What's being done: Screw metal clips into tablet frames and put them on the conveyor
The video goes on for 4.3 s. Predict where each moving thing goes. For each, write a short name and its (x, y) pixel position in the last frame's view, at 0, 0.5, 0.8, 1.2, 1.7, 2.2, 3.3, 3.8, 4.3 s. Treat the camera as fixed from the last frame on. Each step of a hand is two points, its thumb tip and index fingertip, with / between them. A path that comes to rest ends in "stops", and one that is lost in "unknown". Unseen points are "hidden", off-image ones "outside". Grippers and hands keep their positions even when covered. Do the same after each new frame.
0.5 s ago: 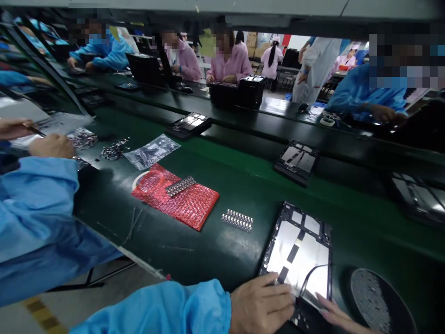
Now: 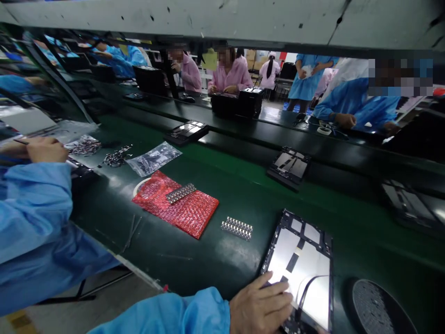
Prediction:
white electric screwdriver: hidden hidden (363, 271) (347, 264) (406, 281) outside hidden (345, 234) (323, 225)
black and silver tablet frame: (300, 271) (255, 176) (242, 154) (210, 140) stops
black and silver tablet frame: (290, 166) (290, 166) (290, 166) (291, 158) (319, 183) (310, 283) (307, 280) stops
left hand: (288, 327)/(291, 312) (230, 195)/(242, 186) (222, 166)/(232, 159) (269, 173)/(270, 166) (271, 181)/(277, 174) (280, 318)/(291, 312) (272, 256)/(264, 256) (281, 242)/(281, 244) (279, 242)/(279, 238)

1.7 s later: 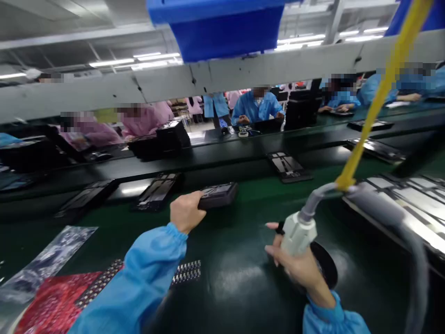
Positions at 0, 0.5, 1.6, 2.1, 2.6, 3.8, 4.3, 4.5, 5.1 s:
white electric screwdriver: (298, 234) (353, 245) hidden (249, 226) (239, 227) (345, 242) (331, 247) (329, 247) (351, 245)
strip of metal clips: (186, 273) (186, 273) (186, 273) (186, 273) (186, 273) (192, 276) (195, 269) (196, 268) (192, 274)
black and silver tablet frame: (217, 195) (250, 288) (256, 282) stops
left hand: (199, 207)/(204, 197) outside/(252, 330) (221, 283)/(219, 287) (230, 259)/(232, 260) (231, 259)/(231, 255) (183, 276)/(180, 274) (194, 285)/(194, 282) (196, 286)/(198, 280) (215, 293)/(221, 290)
right hand: (268, 244)/(271, 226) (310, 244)/(316, 235) unknown

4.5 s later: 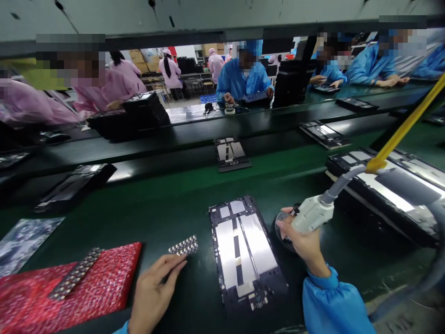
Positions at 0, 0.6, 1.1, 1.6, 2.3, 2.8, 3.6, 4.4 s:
white electric screwdriver: (311, 215) (334, 212) (222, 199) (220, 199) (223, 202) (264, 209) (258, 213) (333, 217)
black and silver tablet frame: (244, 252) (244, 252) (244, 252) (244, 252) (256, 239) (252, 186) (192, 163) (213, 158)
black and silver tablet frame: (232, 153) (232, 153) (232, 153) (232, 153) (232, 153) (232, 153) (232, 153) (238, 252)
left hand: (185, 263)/(187, 257) (205, 266)/(211, 263) (201, 260)/(211, 250) (197, 259)/(206, 254) (247, 304)/(250, 295) (236, 221)/(239, 211) (188, 174)/(186, 169) (219, 296)/(234, 278)
right hand: (279, 220)/(284, 219) (271, 216)/(276, 211) (195, 217)/(200, 203) (194, 219)/(201, 205) (196, 219)/(204, 206) (249, 221)/(247, 220) (240, 227)/(240, 204) (297, 216)/(302, 206)

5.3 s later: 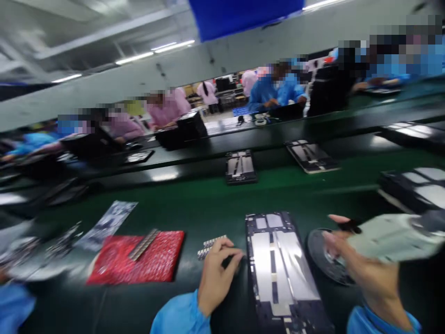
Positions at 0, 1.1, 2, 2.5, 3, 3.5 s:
white electric screwdriver: (393, 238) (260, 215) (321, 211) (371, 236) (367, 235) (362, 236)
left hand: (240, 255)/(243, 257) (254, 244)/(251, 243) (207, 249)/(205, 244) (209, 247)/(207, 251) (228, 251)/(230, 254) (225, 242)/(225, 239)
right hand: (319, 231)/(329, 246) (234, 226)/(241, 213) (275, 218)/(282, 205) (321, 231)/(330, 224) (320, 232)/(327, 225) (318, 235)/(325, 228)

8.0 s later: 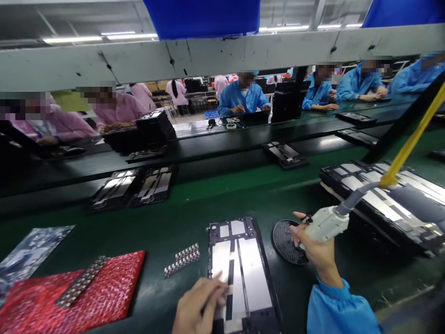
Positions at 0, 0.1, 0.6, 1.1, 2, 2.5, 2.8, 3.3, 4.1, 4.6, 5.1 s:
white electric screwdriver: (325, 225) (324, 226) (324, 226) (285, 232) (229, 219) (223, 222) (223, 230) (268, 223) (316, 224) (313, 225) (227, 212)
strip of metal clips: (182, 260) (182, 260) (182, 260) (182, 260) (182, 260) (182, 260) (191, 261) (192, 258) (187, 259) (186, 259) (161, 272)
left hand: (224, 306)/(234, 294) (215, 272)/(219, 265) (203, 261)/(201, 260) (215, 261)/(215, 263) (220, 256)/(219, 253) (221, 256)/(218, 251) (198, 248)/(200, 246) (190, 264)/(185, 257) (191, 254)/(194, 248) (199, 257)/(202, 258) (203, 257)/(210, 255)
right hand: (293, 225)/(298, 230) (292, 225)/(296, 223) (290, 224)/(295, 218) (262, 233)/(265, 213) (198, 241)/(203, 224) (195, 242)/(201, 225) (193, 248)/(200, 238) (235, 227)/(244, 208) (282, 228)/(287, 221) (280, 229)/(286, 221) (201, 231)/(207, 218)

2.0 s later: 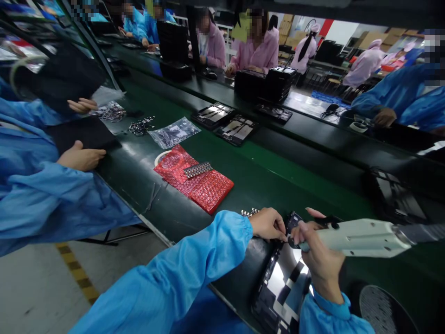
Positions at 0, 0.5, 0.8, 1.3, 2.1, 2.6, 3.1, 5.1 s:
white electric screwdriver: (362, 238) (342, 232) (336, 238) outside outside outside (362, 229) hidden
strip of metal clips: (250, 213) (250, 213) (258, 219) (258, 217) (269, 220) (272, 221) (260, 215) (260, 215)
black and silver tablet frame: (289, 278) (289, 278) (289, 278) (289, 278) (289, 278) (289, 278) (289, 278) (271, 163)
left hand: (287, 241)/(285, 237) (285, 240)/(283, 234) (271, 216)/(272, 216) (254, 219)/(253, 211) (269, 218)/(269, 214) (270, 224)/(268, 225) (271, 226)/(275, 230) (258, 175)/(270, 168)
right hand: (299, 221)/(306, 209) (293, 218)/(300, 207) (287, 220)/(292, 217) (378, 258)/(388, 244) (398, 301)/(410, 300) (401, 301)/(409, 299) (310, 217)/(316, 208) unknown

